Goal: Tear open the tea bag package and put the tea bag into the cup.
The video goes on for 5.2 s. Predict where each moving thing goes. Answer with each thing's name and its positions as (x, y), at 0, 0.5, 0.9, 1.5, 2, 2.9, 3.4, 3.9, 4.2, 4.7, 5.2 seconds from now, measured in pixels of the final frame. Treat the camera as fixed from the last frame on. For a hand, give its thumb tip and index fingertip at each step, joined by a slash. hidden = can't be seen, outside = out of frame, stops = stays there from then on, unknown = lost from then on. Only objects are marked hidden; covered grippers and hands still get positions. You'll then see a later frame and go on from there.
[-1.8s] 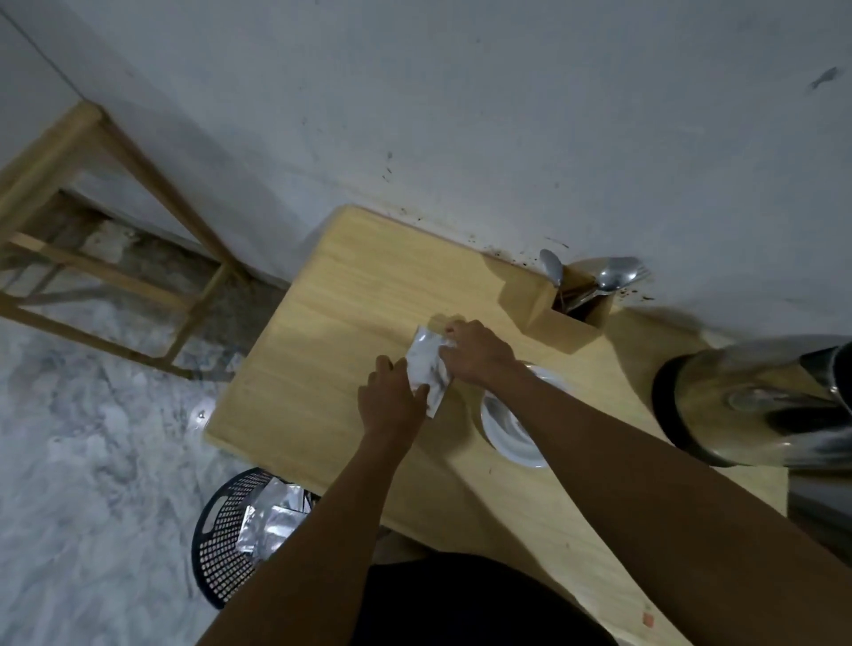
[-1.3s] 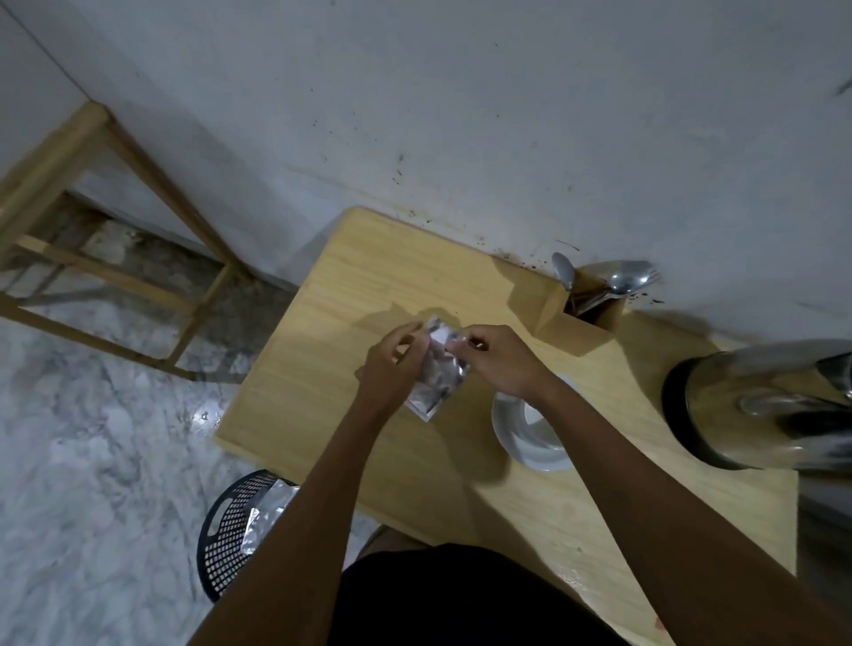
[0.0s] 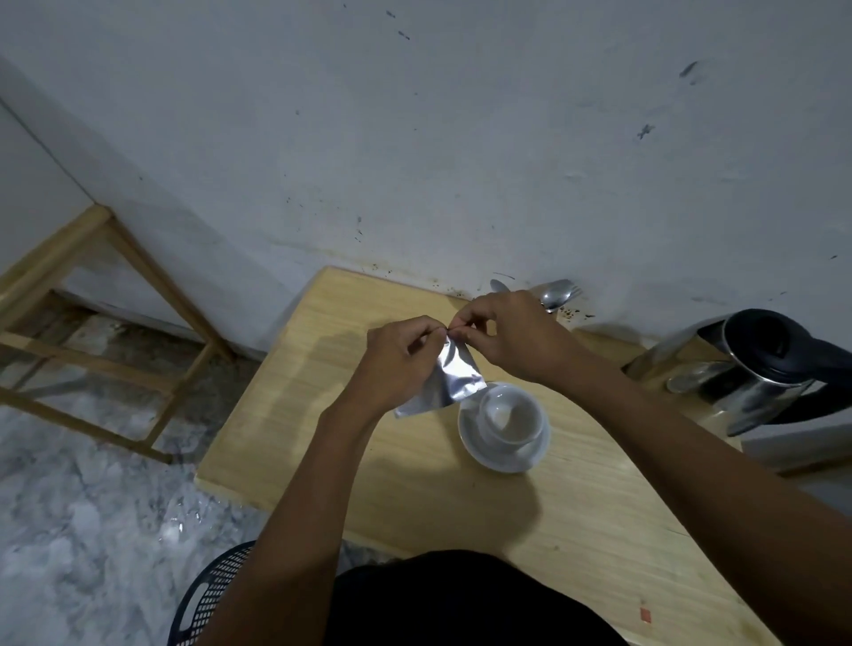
silver foil sachet: (442, 377) (447, 386) (444, 384) (450, 378) (417, 370) (413, 387) (509, 408) (537, 425) (527, 403) (526, 390) (523, 390)
left hand: (439, 332)/(449, 346) (445, 328)/(461, 342) (445, 324)/(461, 338) (446, 322)/(461, 340) (404, 322)/(419, 336) (395, 347)/(404, 346) (504, 378)/(485, 394) (515, 388)/(512, 402) (510, 392)/(517, 384) (501, 384)/(505, 387) (495, 385)/(500, 391)
right hand: (452, 328)/(451, 332) (466, 318)/(461, 331) (461, 322)/(458, 325) (488, 334)/(480, 342) (529, 371)/(523, 373) (435, 395)/(427, 391) (526, 445)/(558, 401) (564, 460)/(563, 448) (560, 421)/(558, 412) (554, 388)/(553, 382) (547, 386)/(547, 382)

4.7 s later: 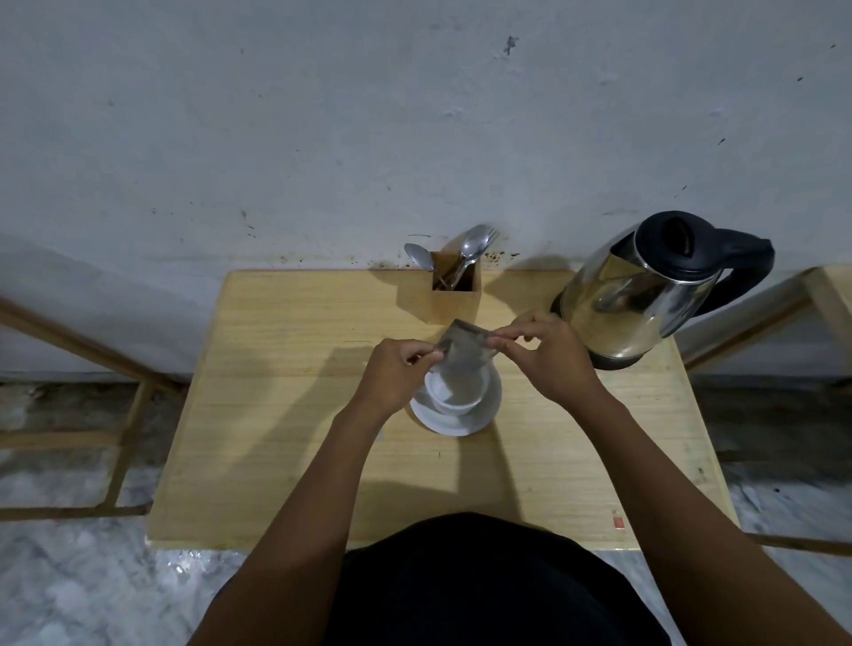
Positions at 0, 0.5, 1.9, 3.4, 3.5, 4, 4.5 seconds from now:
silver foil sachet: (462, 353) (459, 353) (462, 358) (467, 351) (465, 350) (461, 343) (398, 352)
left hand: (437, 353)/(443, 354) (432, 356)/(439, 360) (443, 350)/(449, 344) (444, 349)/(445, 352) (444, 348)/(445, 351) (428, 330)/(429, 325) (377, 353)/(381, 375)
right hand: (488, 343)/(486, 338) (480, 344)/(480, 340) (483, 341)/(479, 340) (494, 341)/(493, 337) (493, 341)/(493, 338) (496, 344)/(497, 340) (445, 397)/(450, 357)

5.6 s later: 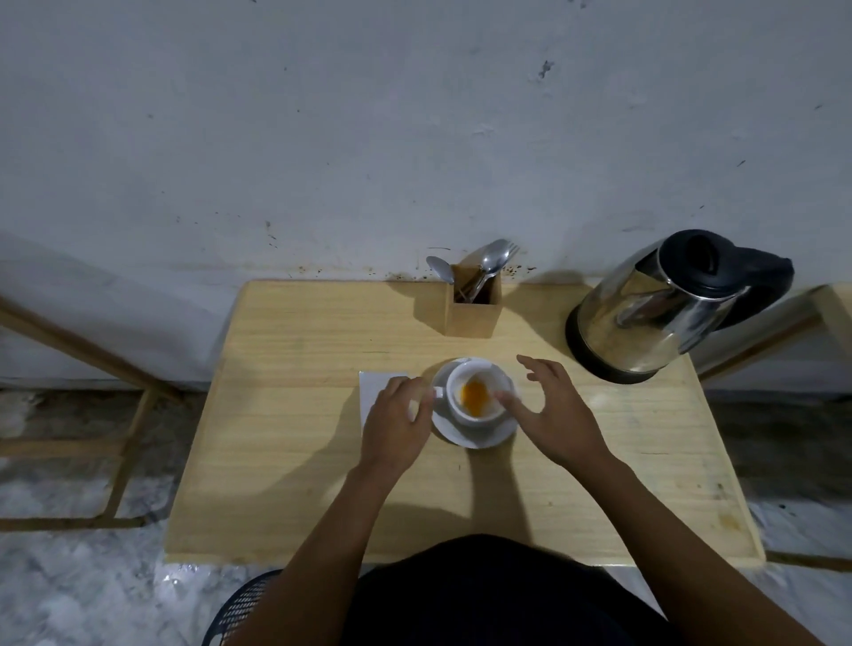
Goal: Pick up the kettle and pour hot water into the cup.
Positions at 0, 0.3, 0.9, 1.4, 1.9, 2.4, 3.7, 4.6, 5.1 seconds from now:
steel electric kettle with black handle: (662, 305) (662, 305) (661, 310) (663, 310) (668, 306) (661, 312) (603, 332) (622, 308) (622, 301)
left hand: (430, 390)/(427, 381) (450, 389)/(447, 389) (450, 395)/(455, 410) (455, 396)/(456, 404) (455, 393)/(457, 413) (459, 395)/(462, 396) (452, 397)/(453, 391) stops
right hand: (500, 391)/(518, 355) (604, 380)/(602, 367) (771, 265)/(768, 252) (761, 249)/(761, 295) (775, 244)/(785, 295) (730, 234)/(756, 272) (509, 301)/(564, 259) (514, 286)/(570, 233) (512, 288)/(556, 230)

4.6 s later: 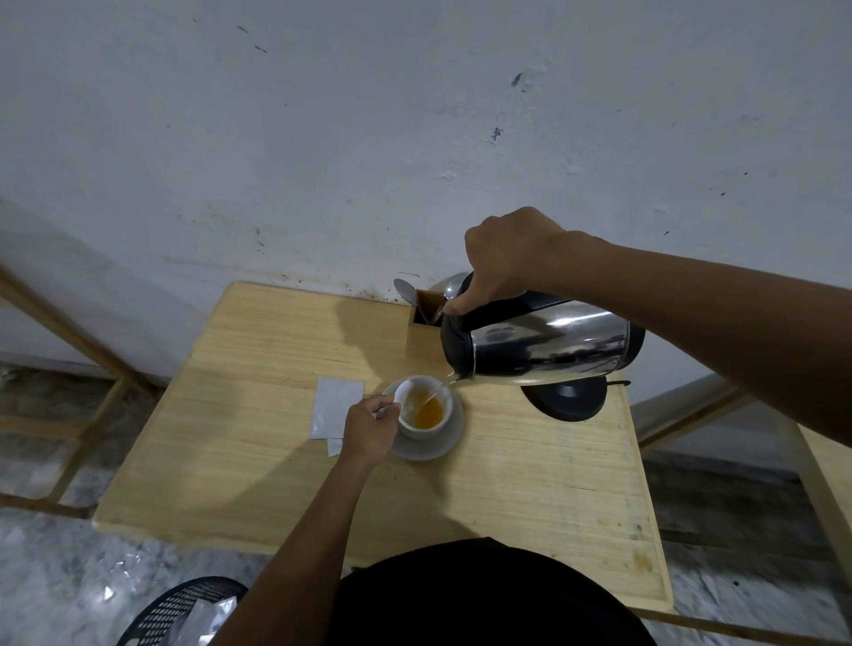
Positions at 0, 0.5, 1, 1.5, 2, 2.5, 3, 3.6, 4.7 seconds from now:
steel electric kettle with black handle: (542, 337) (543, 331) (541, 332) (538, 330) (537, 341) (542, 367) (566, 346) stops
right hand: (444, 303)/(495, 264) (442, 305)/(486, 261) (437, 310)/(479, 268) (427, 308)/(471, 270) (441, 305)/(492, 269) (522, 297)/(587, 310) (653, 290)/(665, 339) (670, 305)/(673, 344) (687, 297)/(665, 327)

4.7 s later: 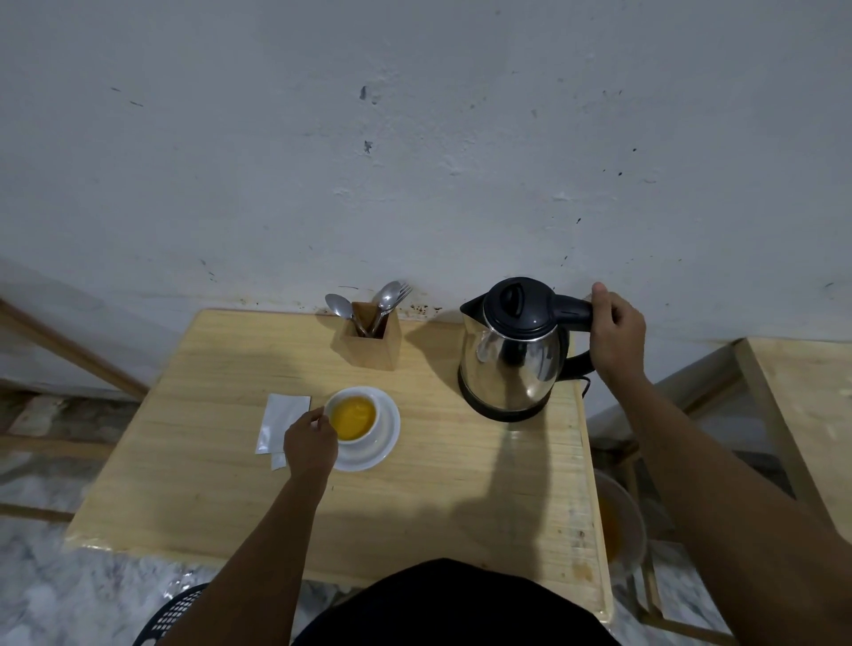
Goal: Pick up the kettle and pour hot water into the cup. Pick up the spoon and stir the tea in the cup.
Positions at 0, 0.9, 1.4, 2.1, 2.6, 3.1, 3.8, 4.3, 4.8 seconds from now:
steel electric kettle with black handle: (513, 349) (535, 344) stops
metal spoon: (353, 318) (355, 318) (359, 317) (381, 287) (398, 403) (399, 421) (368, 416) (358, 417) (364, 421)
right hand: (597, 287)/(581, 321) (343, 324)/(349, 326) (343, 313)/(356, 320) (362, 293)/(357, 285) (376, 400)/(365, 403) (389, 430)/(390, 424) (358, 405)/(364, 411) (347, 404)/(358, 400) (352, 404)/(363, 396)

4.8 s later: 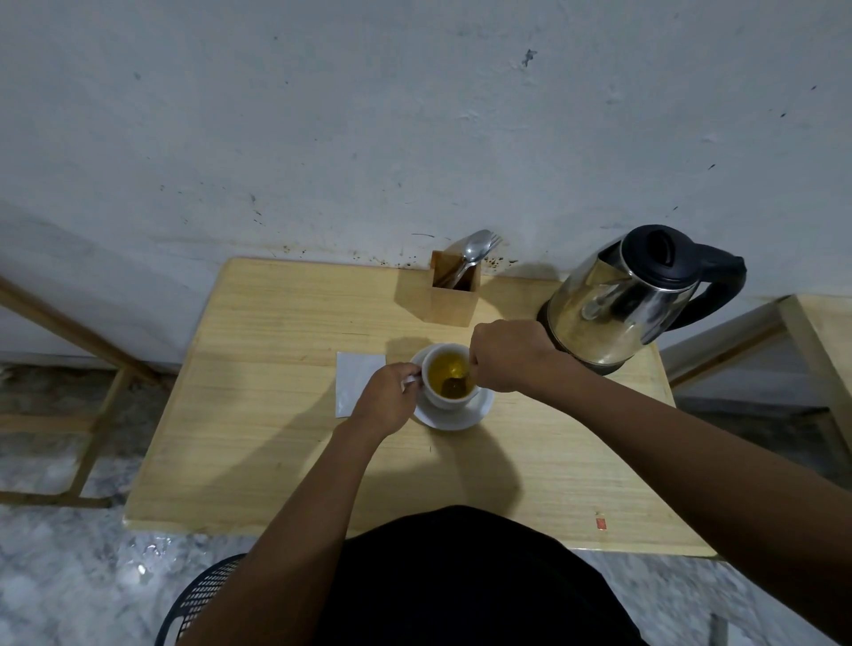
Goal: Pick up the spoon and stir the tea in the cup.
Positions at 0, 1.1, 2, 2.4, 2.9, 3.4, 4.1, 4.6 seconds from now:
metal spoon: (466, 378) (458, 373) (496, 387) (504, 386) (508, 384) (506, 385) (534, 391) (520, 389)
right hand: (472, 360)/(483, 351) (462, 360)/(477, 352) (518, 407)/(513, 397) (521, 404)/(518, 397) (522, 402)/(516, 397) (524, 404)/(511, 400) (545, 412)/(530, 410) (525, 406)/(521, 407)

